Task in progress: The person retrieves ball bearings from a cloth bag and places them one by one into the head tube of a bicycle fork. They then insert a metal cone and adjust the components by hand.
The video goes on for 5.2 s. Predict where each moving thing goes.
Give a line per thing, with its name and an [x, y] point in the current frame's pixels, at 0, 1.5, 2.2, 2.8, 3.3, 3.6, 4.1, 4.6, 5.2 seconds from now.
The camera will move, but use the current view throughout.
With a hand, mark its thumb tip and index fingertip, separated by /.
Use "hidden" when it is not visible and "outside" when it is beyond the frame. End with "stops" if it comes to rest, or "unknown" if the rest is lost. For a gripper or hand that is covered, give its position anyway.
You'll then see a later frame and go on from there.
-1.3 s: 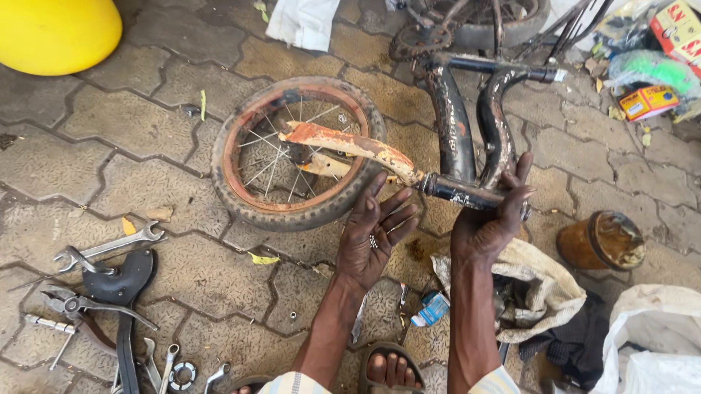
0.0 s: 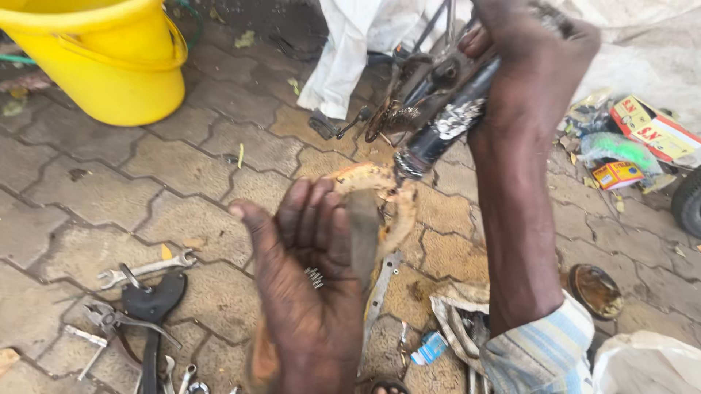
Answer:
black bicycle frame: [451, 118] [345, 98] [335, 130] [348, 142] [363, 131] [373, 119] [385, 138] [394, 143] [388, 138]
rusty fork with small wheel: [356, 235] [270, 254] [287, 278] [303, 270] [301, 267] [311, 264] [304, 273] [338, 271] [325, 271]
left hand: [241, 213]/[298, 191] [344, 220]/[377, 207] [223, 73]/[282, 90] [326, 106]/[339, 134] [351, 118]/[356, 131] [343, 104]/[348, 120] [358, 117]/[360, 134] [370, 122]/[370, 139] [363, 116]/[370, 136]
right hand: [495, 4]/[512, 10] outside/[371, 0] [296, 15]/[331, 41] [307, 29]/[347, 49] [319, 36]/outside [375, 148]/[402, 123] [352, 220]/[362, 207] [342, 239]/[361, 243] [338, 261]/[349, 251]

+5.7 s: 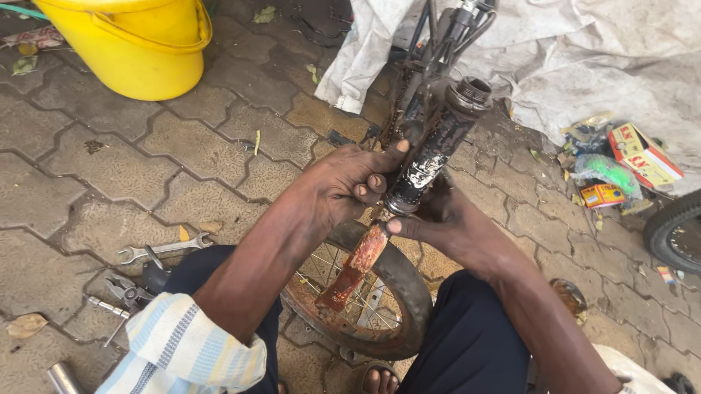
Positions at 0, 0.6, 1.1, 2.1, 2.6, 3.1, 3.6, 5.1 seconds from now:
black bicycle frame: [425, 170] [429, 166] [431, 167] [358, 163] [349, 173] [409, 168] [406, 165] [418, 163]
rusty fork with small wheel: [353, 276] [352, 277] [352, 275] [337, 269] [340, 271] [346, 277] stops
left hand: [401, 144]/[401, 163] [406, 143]/[406, 163] [405, 144]/[404, 168] [348, 197]/[361, 172] [347, 195]/[356, 171] [389, 144]/[393, 165] [389, 140]/[393, 162] [397, 138]/[395, 164]
right hand: [394, 231]/[401, 179] [416, 220]/[443, 189] [415, 215]/[456, 171] [578, 319]/[602, 312] [568, 339]/[572, 321] [567, 299]/[584, 287] [597, 257]/[500, 201] [465, 256]/[407, 231]

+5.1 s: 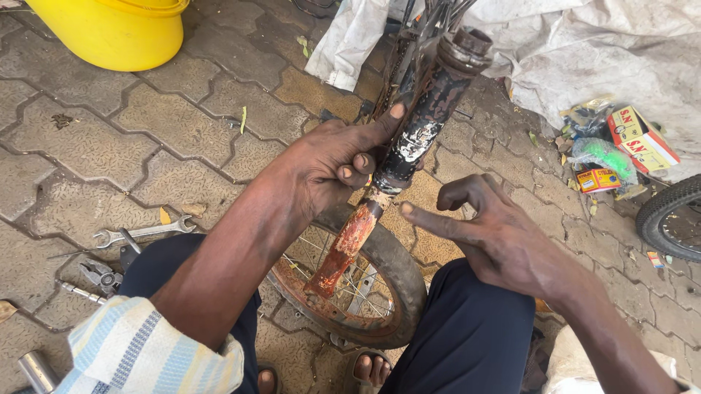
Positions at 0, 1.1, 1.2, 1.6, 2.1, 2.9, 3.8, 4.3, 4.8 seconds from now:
black bicycle frame: [418, 140] [420, 146] [421, 145] [423, 145] [433, 146] [462, 108] [426, 144] stops
rusty fork with small wheel: [342, 258] [343, 256] [344, 258] [336, 264] [347, 257] [333, 274] [344, 261] stops
left hand: [395, 111]/[393, 142] [398, 117]/[398, 141] [397, 119]/[399, 143] [398, 117]/[400, 142] [354, 71]/[377, 122] [341, 64]/[395, 138] [400, 122]/[405, 135] [401, 118]/[405, 135] [380, 76]/[382, 107]
right hand: [466, 241]/[405, 214] [405, 257]/[414, 215] [385, 251]/[410, 213] [362, 238]/[413, 190] [350, 267]/[384, 228] [356, 185]/[355, 160] [403, 214]/[411, 206] [395, 205]/[403, 200] [410, 217]/[418, 210]

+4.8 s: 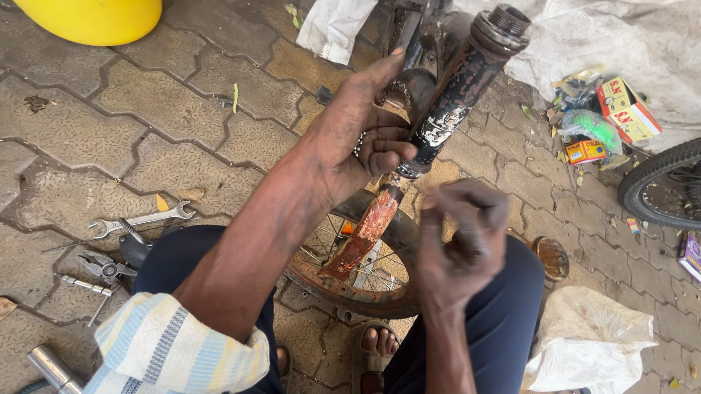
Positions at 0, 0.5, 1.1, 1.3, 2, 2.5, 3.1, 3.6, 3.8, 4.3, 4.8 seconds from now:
black bicycle frame: [444, 124] [443, 123] [439, 125] [440, 122] [472, 79] [459, 86] [438, 116] stops
rusty fork with small wheel: [361, 243] [355, 245] [358, 241] [355, 243] [343, 256] [349, 249] [357, 242] stops
left hand: [397, 57]/[391, 86] [394, 57]/[401, 79] [395, 55]/[388, 90] [392, 54]/[387, 95] [374, 42]/[400, 99] [378, 50]/[394, 97] [377, 49]/[386, 87] [377, 58]/[380, 79] [378, 55]/[381, 78] [372, 45]/[374, 60] [369, 35]/[391, 87]
right hand: [423, 199]/[433, 194] [407, 206]/[396, 188] [420, 185]/[429, 183] [425, 194]/[432, 187] [364, 163]/[369, 145] [374, 167]/[373, 146] [413, 186]/[424, 183] [407, 181]/[417, 180] [408, 182]/[419, 183] [411, 194]/[418, 187] [416, 208]/[427, 192]

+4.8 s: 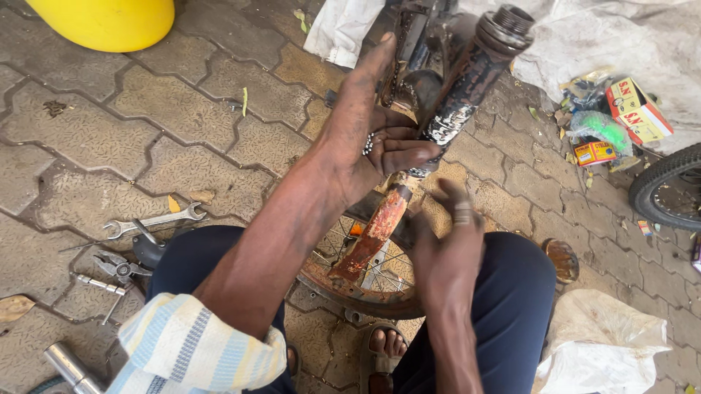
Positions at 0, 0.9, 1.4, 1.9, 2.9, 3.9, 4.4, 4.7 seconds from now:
black bicycle frame: [449, 120] [478, 83] [449, 117] [429, 121] [426, 119] [430, 120] [448, 129] [456, 129]
rusty fork with small wheel: [367, 246] [358, 258] [368, 244] [368, 244] [370, 246] [376, 248] [362, 245] [362, 253]
small steel ball bearings: [368, 143] [366, 144] [365, 144] [352, 144] [351, 142] [363, 143] hidden hidden
left hand: [384, 43]/[403, 92] [379, 40]/[415, 78] [386, 43]/[380, 79] [383, 54]/[379, 105] [377, 51]/[385, 112] [426, 58]/[403, 91] [437, 74]/[419, 93] [446, 78]/[427, 115]
right hand: [427, 212]/[438, 195] [376, 158]/[381, 139] [457, 158]/[472, 154] [427, 182]/[430, 178] [421, 185]/[427, 174] [396, 225]/[412, 205] [384, 245]/[416, 208] [363, 256]/[414, 215]

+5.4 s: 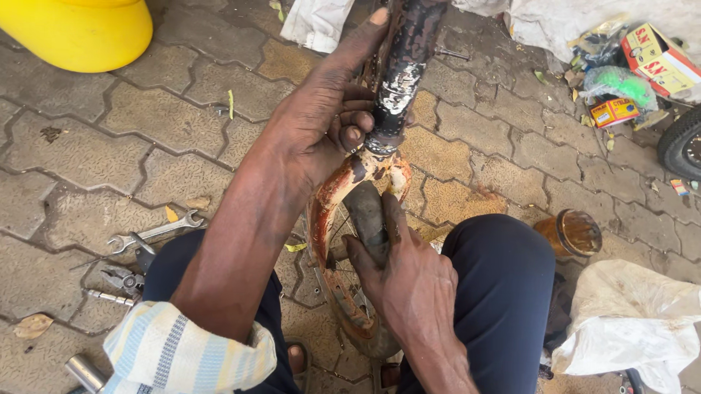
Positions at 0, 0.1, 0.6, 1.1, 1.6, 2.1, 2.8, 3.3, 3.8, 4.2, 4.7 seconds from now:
black bicycle frame: [400, 88] [400, 88] [400, 84] [433, 41] [452, 42] [429, 83] [430, 88] stops
left hand: [379, 25]/[380, 82] [378, 27]/[378, 83] [374, 16]/[374, 67] [355, 8]/[376, 32] [353, 12]/[396, 53] [377, 30]/[389, 51] [403, 53]/[416, 76] [403, 57]/[420, 75] [403, 57]/[418, 82] [401, 54]/[417, 79] [400, 60]/[411, 72]
right hand: [349, 241]/[393, 185] [350, 244]/[394, 188] [381, 221]/[416, 179] [348, 141]/[352, 106] [354, 135]/[357, 121] [418, 129]/[424, 115] [400, 164]/[404, 153] [400, 163]/[400, 154] [409, 184]/[405, 161] [414, 189]/[406, 162] [438, 183]/[441, 167]

